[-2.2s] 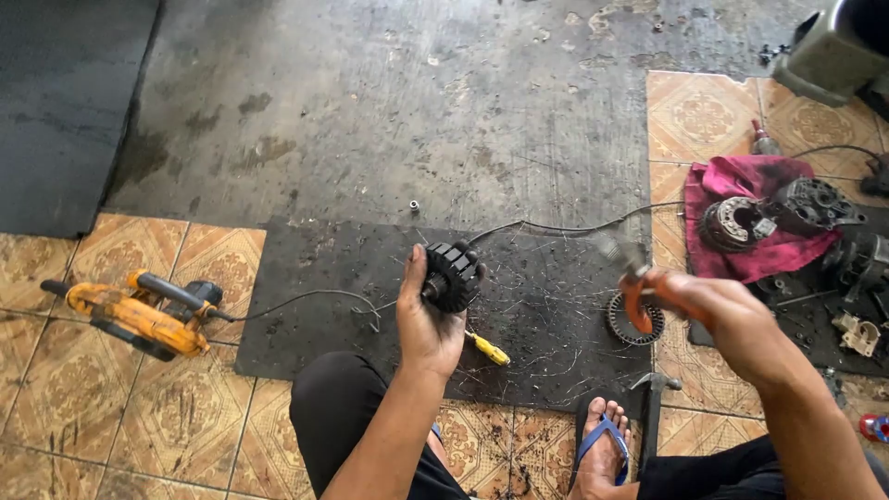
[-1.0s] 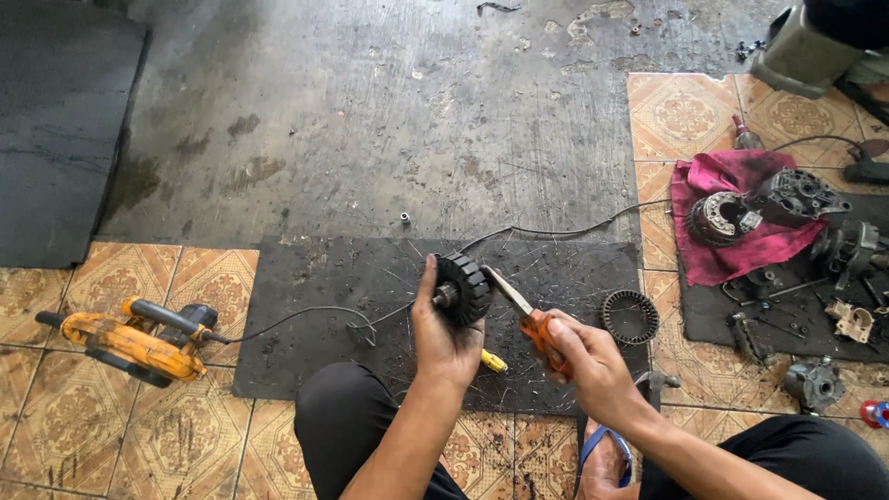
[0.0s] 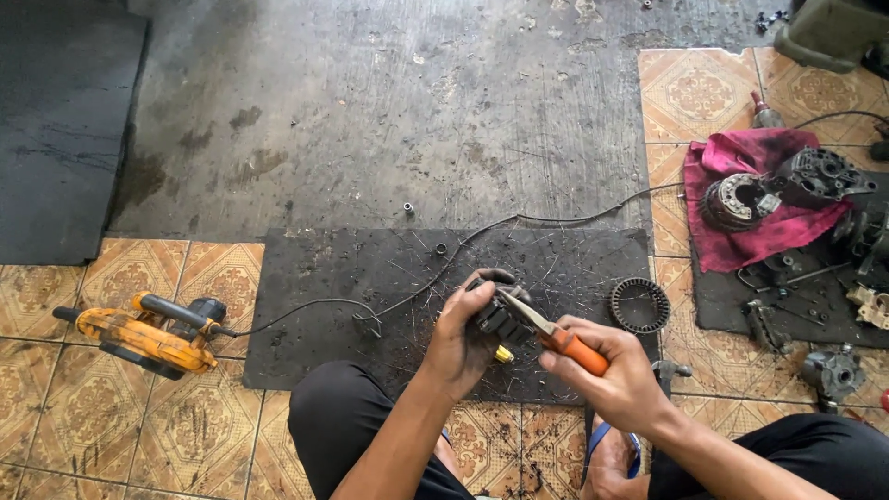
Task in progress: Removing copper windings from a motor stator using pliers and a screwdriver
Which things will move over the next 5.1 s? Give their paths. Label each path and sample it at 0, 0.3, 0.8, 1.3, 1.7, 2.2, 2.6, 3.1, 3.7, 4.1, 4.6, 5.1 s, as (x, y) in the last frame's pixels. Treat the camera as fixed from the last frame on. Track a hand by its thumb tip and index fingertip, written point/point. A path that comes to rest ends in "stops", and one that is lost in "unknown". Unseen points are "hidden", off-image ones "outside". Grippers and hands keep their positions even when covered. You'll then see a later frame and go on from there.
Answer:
black slotted motor core with shaft: (501, 314) (483, 315) (455, 293) (477, 280) (442, 266) (446, 258) (423, 255) (437, 268) (365, 270) (398, 273) (427, 271) (430, 278)
orange-handled long-nose pliers: (557, 337) (541, 352) (544, 357) (604, 298) (634, 316) (731, 267) (743, 307) (882, 222) (820, 335) (726, 225) (551, 300) (653, 238)
left hand: (491, 289)/(508, 278) (460, 296)/(491, 290) (418, 258)/(441, 263) (492, 266)/(466, 256) (416, 238)/(434, 252) (432, 232)/(431, 240) (384, 235)/(409, 240) (412, 235)/(420, 246) (326, 257)/(342, 263) (358, 246)/(380, 258) (397, 252)/(412, 256) (400, 262)/(415, 265)
right hand: (539, 357)/(566, 376) (528, 376)/(543, 382) (526, 384)/(546, 392) (595, 325)/(584, 322) (623, 335)/(621, 338) (738, 293)/(709, 265) (744, 357)/(729, 357) outside/(875, 210) (821, 324)/(794, 357) (734, 237)/(718, 220) (563, 296)/(543, 304) (676, 247)/(656, 237)

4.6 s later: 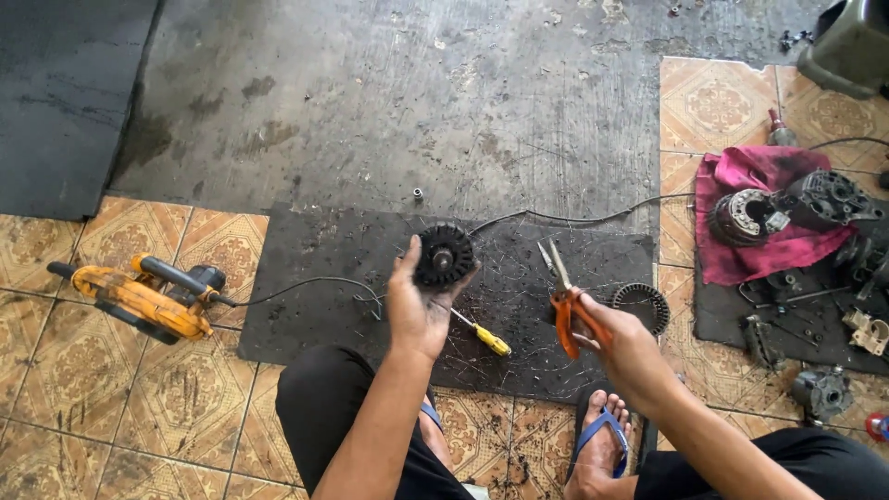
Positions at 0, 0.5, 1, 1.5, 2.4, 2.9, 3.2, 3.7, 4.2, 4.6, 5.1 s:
black slotted motor core with shaft: (443, 258) (443, 267) (398, 260) (465, 276) (509, 294) (471, 268) (452, 271) (423, 277) (494, 293) (510, 314) (471, 304)
orange-handled long-nose pliers: (567, 299) (677, 246) (604, 284) (556, 322) (594, 294) (592, 300) (579, 304) (595, 331) (701, 261) (703, 245) (566, 323)
left hand: (416, 236)/(429, 242) (415, 248)/(428, 252) (369, 254)/(387, 254) (442, 256)/(456, 257) (504, 267)/(507, 269) (451, 241)/(459, 242) (426, 242)/(451, 231) (412, 266)/(444, 244) (487, 268)/(487, 266) (509, 288)/(511, 279) (451, 269)/(460, 264)
right hand: (579, 296)/(558, 303) (699, 258)/(680, 246) (641, 293)/(610, 303) (572, 327)/(556, 348) (617, 297)/(593, 322) (618, 308)/(584, 320) (605, 305)/(575, 323) (604, 338)/(608, 375) (732, 274)/(703, 283) (730, 251)/(712, 260) (587, 332)/(552, 329)

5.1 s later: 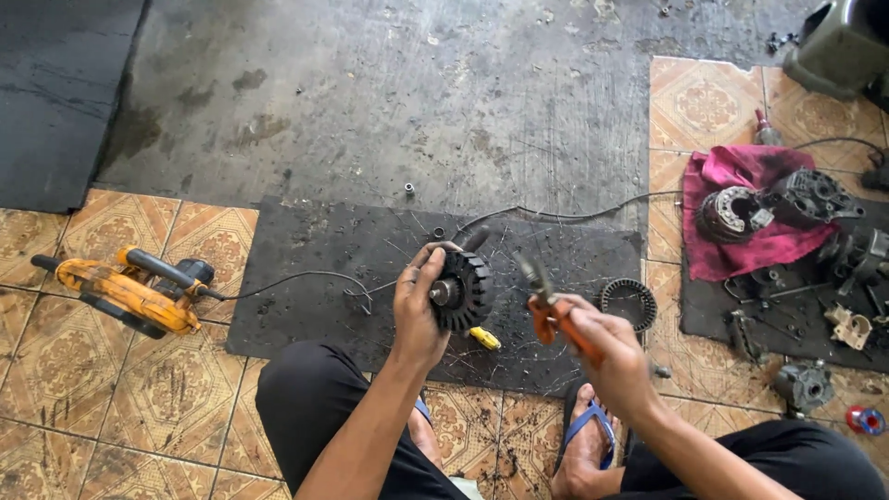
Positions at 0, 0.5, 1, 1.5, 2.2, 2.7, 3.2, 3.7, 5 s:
black slotted motor core with shaft: (458, 290) (474, 294) (448, 273) (441, 272) (408, 249) (490, 308) (425, 255) (468, 268) (473, 283)
orange-handled long-nose pliers: (551, 308) (545, 323) (545, 325) (574, 318) (622, 304) (769, 228) (769, 243) (835, 246) (531, 316)
left hand: (439, 256)/(448, 251) (453, 258)/(463, 261) (425, 244)/(436, 253) (424, 241)/(429, 248) (376, 228)/(382, 238) (491, 294)/(490, 284) (395, 231)/(393, 237) (460, 244)/(455, 248) (453, 260)/(453, 265)
right hand: (572, 316)/(538, 314) (567, 326)/(541, 332) (559, 329)/(538, 351) (590, 325)/(565, 347) (652, 313)/(642, 332) (805, 239)/(772, 247) (802, 259)/(778, 263) (845, 270)/(828, 283) (536, 333)/(528, 331)

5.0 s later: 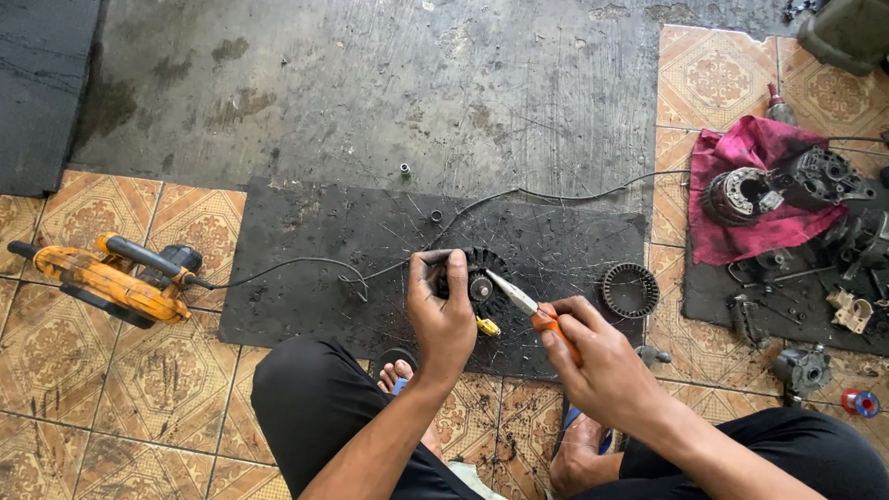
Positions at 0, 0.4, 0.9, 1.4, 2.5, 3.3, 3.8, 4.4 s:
black slotted motor core with shaft: (479, 281) (479, 282) (428, 269) (470, 290) (497, 310) (508, 322) (527, 312) (492, 316)
orange-handled long-nose pliers: (540, 315) (538, 329) (619, 276) (556, 304) (550, 303) (567, 295) (590, 284) (580, 308)
left hand: (457, 257)/(457, 261) (455, 252)/(458, 264) (401, 237)/(418, 246) (450, 254)/(453, 264) (488, 269)/(486, 281) (508, 274)/(520, 291) (486, 277)/(531, 260) (453, 271)/(511, 272)
right hand: (547, 335)/(537, 330) (555, 328)/(527, 345) (641, 280)/(609, 288) (576, 308)/(541, 309) (554, 324)/(543, 336) (542, 330)/(561, 348) (556, 332)/(565, 321) (598, 332)/(587, 351)

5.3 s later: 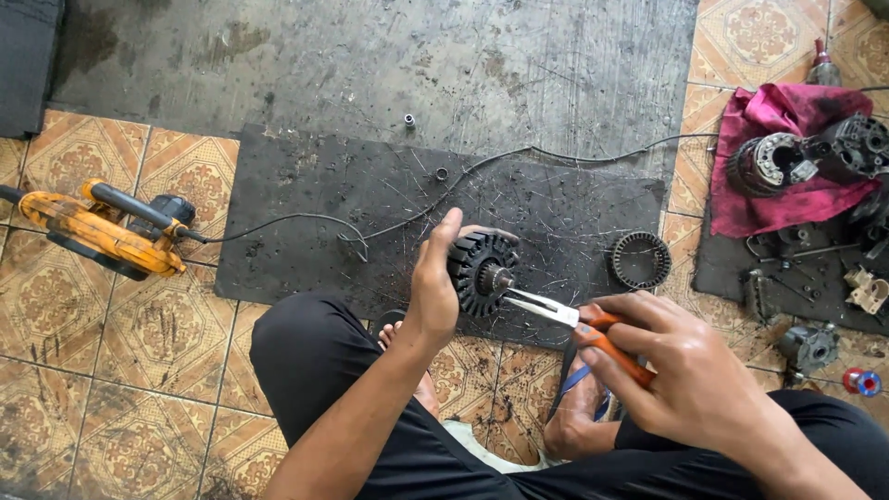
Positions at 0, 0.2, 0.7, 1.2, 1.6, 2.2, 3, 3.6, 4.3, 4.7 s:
black slotted motor core with shaft: (482, 274) (489, 277) (492, 273) (511, 323) (516, 331) (493, 305) (498, 265) (457, 237) (557, 297) (540, 283)
orange-handled long-nose pliers: (583, 322) (579, 323) (571, 326) (594, 356) (602, 351) (613, 341) (558, 310) (542, 328) (637, 310) (667, 272)
left hand: (448, 215)/(503, 234) (461, 220)/(499, 233) (459, 227)/(466, 210) (525, 258)/(543, 308) (538, 264)/(562, 317) (485, 242)/(518, 280) (495, 222)/(514, 223) (427, 209)/(451, 203) (534, 244)/(544, 269) (556, 246)/(534, 274)
right hand: (587, 357)/(594, 355) (580, 357)/(586, 350) (568, 350)/(584, 346) (606, 377)/(639, 394) (620, 362)/(610, 370) (610, 350)/(654, 364) (534, 336)/(568, 352) (521, 345)/(544, 354) (602, 327)/(638, 354) (631, 287)/(645, 328)

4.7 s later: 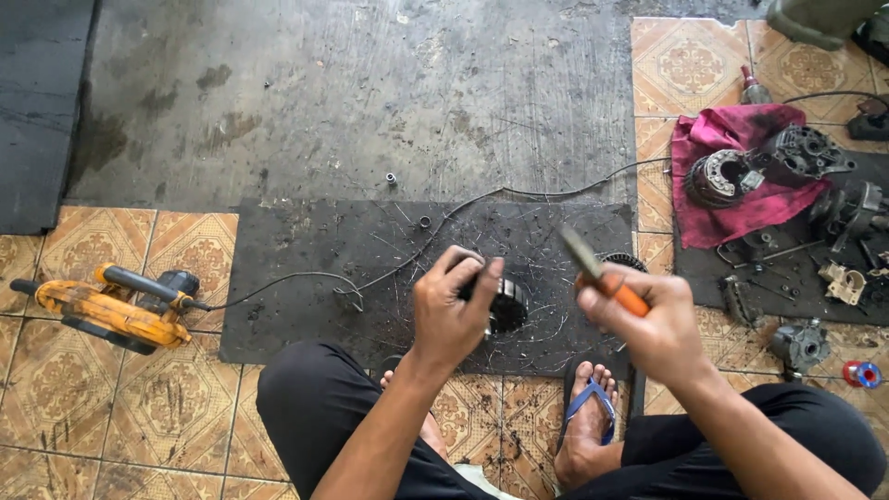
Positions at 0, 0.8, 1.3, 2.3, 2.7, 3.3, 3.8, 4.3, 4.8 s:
black slotted motor core with shaft: (500, 303) (416, 256) (428, 252) (419, 276) (442, 271) (443, 266) (451, 268) (466, 272) (469, 280)
orange-handled long-nose pliers: (604, 279) (566, 360) (740, 203) (580, 275) (566, 251) (670, 203) (657, 222) (547, 269) (544, 274)
left hand: (506, 268)/(497, 296) (368, 219)/(395, 241) (389, 212)/(414, 237) (370, 241)/(394, 275) (407, 244)/(419, 250) (421, 268)/(417, 253) (424, 255)/(436, 256) (446, 251)/(441, 256) (452, 249)/(440, 251)
right hand: (576, 296)/(596, 331) (553, 376)/(580, 378) (738, 214)/(726, 225) (593, 282)/(590, 315) (592, 246)/(567, 255) (697, 217)/(660, 199) (670, 249)/(638, 247) (557, 279)/(535, 290) (549, 277)/(541, 306)

